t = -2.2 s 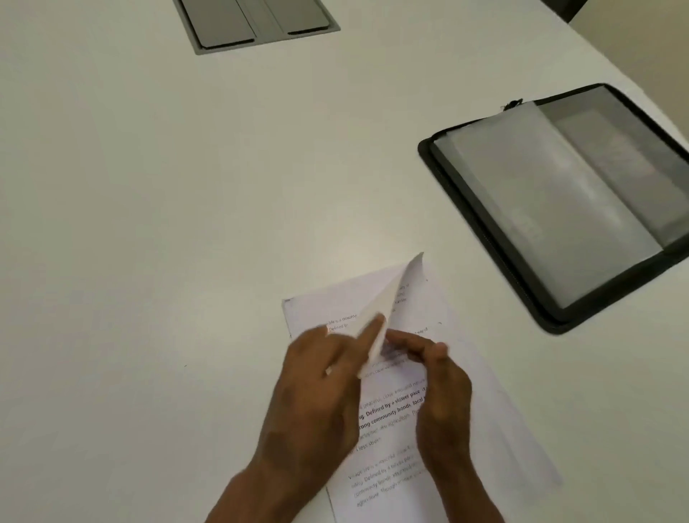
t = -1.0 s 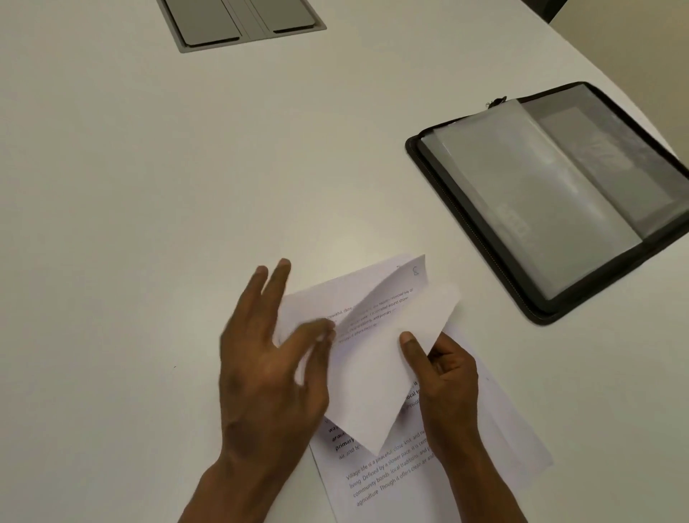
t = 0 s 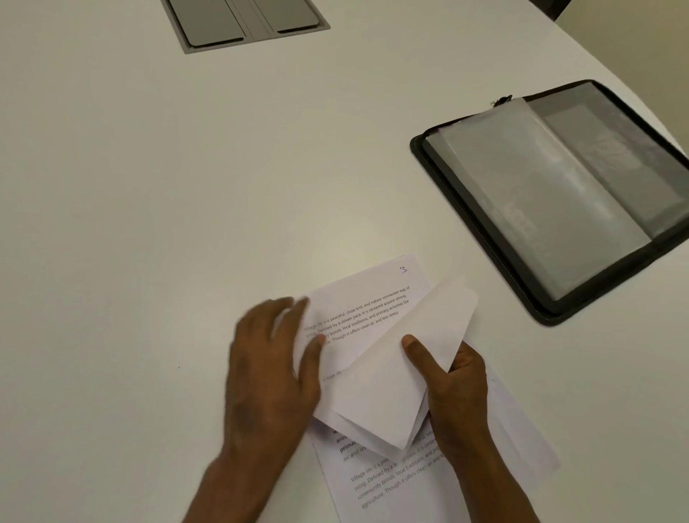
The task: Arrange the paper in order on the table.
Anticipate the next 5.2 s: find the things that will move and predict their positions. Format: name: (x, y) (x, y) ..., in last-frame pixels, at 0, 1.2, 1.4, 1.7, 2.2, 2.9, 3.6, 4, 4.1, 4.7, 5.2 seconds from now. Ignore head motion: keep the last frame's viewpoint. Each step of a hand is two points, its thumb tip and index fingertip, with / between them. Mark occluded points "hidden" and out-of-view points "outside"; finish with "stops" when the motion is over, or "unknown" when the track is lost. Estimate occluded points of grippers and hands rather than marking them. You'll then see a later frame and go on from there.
printed sheet numbered 4: (393, 448) (423, 456) (408, 461) (394, 455) (394, 455) (397, 455) (415, 461) (417, 437) (416, 442) (392, 446) (388, 451)
printed sheet numbered 5: hidden hidden hidden hidden hidden (357, 309) (386, 338) hidden hidden hidden hidden
printed sheet numbered 6: hidden (354, 313) (354, 313) (354, 313) (362, 314) (398, 380) hidden hidden hidden hidden hidden
printed sheet numbered 7: hidden hidden hidden hidden hidden hidden (340, 326) (340, 326) (340, 326) (349, 319) (361, 317)
left hand: (316, 336)/(299, 305) (416, 439)/(418, 403) (368, 379)/(363, 347) (328, 339)/(294, 298) (322, 330)/(306, 275) (340, 350)/(323, 314) (388, 395)/(397, 370) (397, 420)/(397, 400) (391, 417)/(394, 400) (308, 328)/(293, 301) (314, 329)/(316, 304)
right hand: (408, 342)/(415, 334) (411, 339)/(419, 331) (409, 343)/(412, 334) (406, 340)/(413, 332) (407, 345)/(410, 334) (413, 343)/(413, 339) (417, 337)/(413, 335) (454, 320)/(474, 291) (456, 335)/(465, 272) (410, 362)/(406, 304) (388, 372)/(411, 316)

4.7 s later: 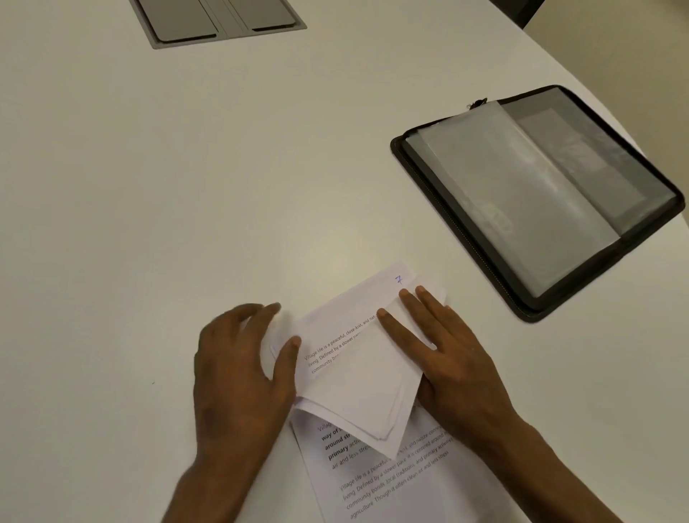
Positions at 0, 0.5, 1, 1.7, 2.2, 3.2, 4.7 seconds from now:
printed sheet numbered 2: hidden hidden hidden (358, 309) (278, 295) (32, 255) (50, 211)
printed sheet numbered 4: (382, 453) (378, 459) (406, 465) (386, 461) (345, 378) (207, 324) hidden
printed sheet numbered 7: (334, 324) (347, 321) (376, 332) (369, 367) hidden hidden hidden
left hand: (291, 335)/(275, 307) (298, 336)/(300, 310) (346, 398)/(359, 385) (309, 333)/(291, 288) (157, 250)/(131, 205) outside outside
right hand: (397, 366)/(392, 307) (376, 376)/(397, 318) (384, 371)/(415, 316) (388, 357)/(398, 320) (389, 278)/(377, 270) (84, 201)/(119, 129) (2, 228)/(17, 193)

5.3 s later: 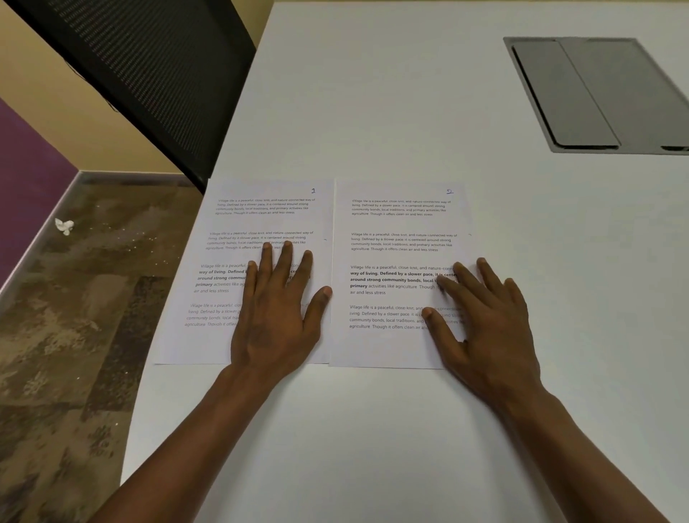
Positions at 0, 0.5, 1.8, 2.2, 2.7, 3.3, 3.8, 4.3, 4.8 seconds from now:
left hand: (323, 288)/(304, 250) (305, 286)/(304, 277) outside outside outside outside outside outside outside
right hand: (431, 310)/(444, 279) (501, 406)/(495, 397) outside outside outside outside outside outside outside

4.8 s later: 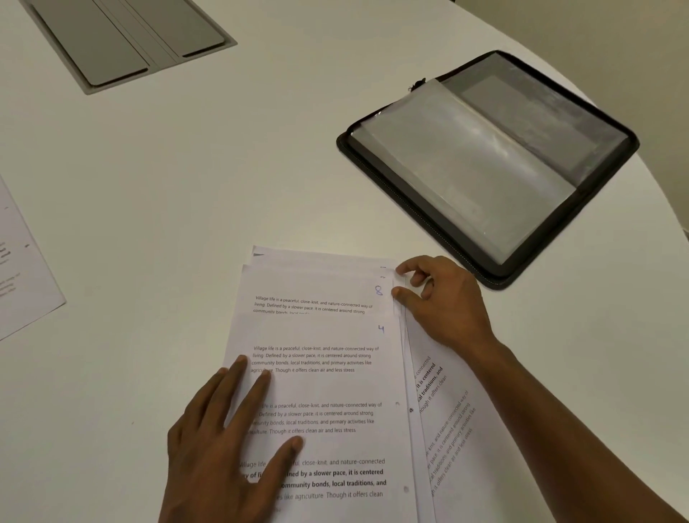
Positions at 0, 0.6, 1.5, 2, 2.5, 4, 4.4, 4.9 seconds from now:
printed sheet numbered 3: hidden (401, 301) (377, 257) (266, 240) outside (100, 205) stops
right hand: (395, 289)/(402, 272) (402, 269)/(397, 265) (444, 195)/(443, 199) unknown

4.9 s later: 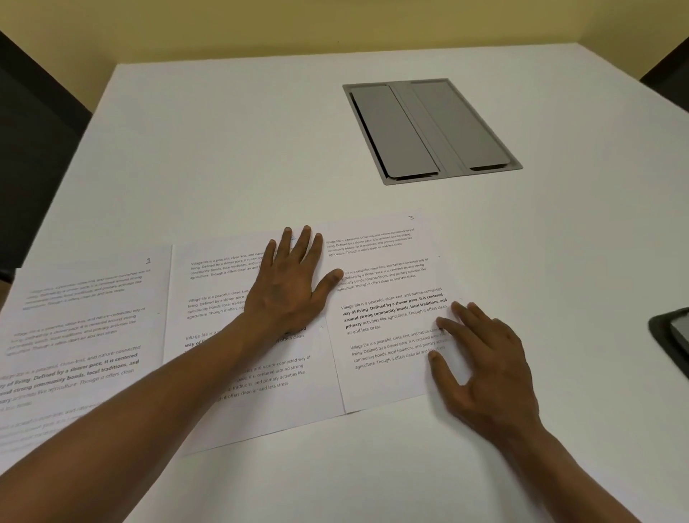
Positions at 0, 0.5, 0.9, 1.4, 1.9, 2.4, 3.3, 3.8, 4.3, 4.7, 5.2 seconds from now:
printed sheet numbered 4: outside outside outside outside outside outside (659, 451) (559, 295) (533, 290) (531, 290) (524, 286)
left hand: (335, 270)/(316, 234) (334, 274)/(318, 238) (348, 267)/(326, 230) outside outside outside (583, 404)/(553, 351) (471, 365)/(450, 316) (473, 367)/(449, 321) (457, 370)/(442, 340) (451, 369)/(440, 340)
right hand: (437, 355)/(442, 322) (433, 353)/(443, 322) (443, 341)/(454, 309) (635, 393)/(627, 374) outside outside outside (641, 305)/(641, 283) (548, 346)/(563, 324) stops

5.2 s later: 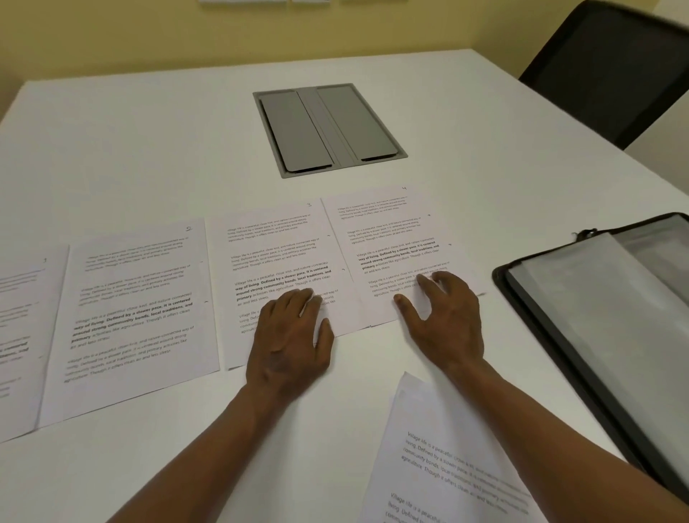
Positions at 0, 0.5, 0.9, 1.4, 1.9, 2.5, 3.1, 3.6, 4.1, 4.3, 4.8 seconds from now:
printed sheet numbered 5: hidden hidden hidden hidden (484, 444) (519, 507) (493, 511) (468, 522) outside outside outside
printed sheet numbered 8: (452, 474) (452, 474) (452, 474) outside outside outside outside stops
left hand: (319, 324)/(313, 302) (320, 319)/(319, 302) (367, 420)/(364, 405) outside (439, 522)/(421, 454) outside/(433, 462) (442, 508)/(409, 407) (426, 485)/(400, 394) (434, 452)/(389, 377) (403, 455)/(351, 385) (200, 493)/(215, 397)
right hand: (403, 296)/(422, 279) (462, 297)/(471, 282) outside outside outside outside outside outside outside outside (413, 462)/(423, 419)

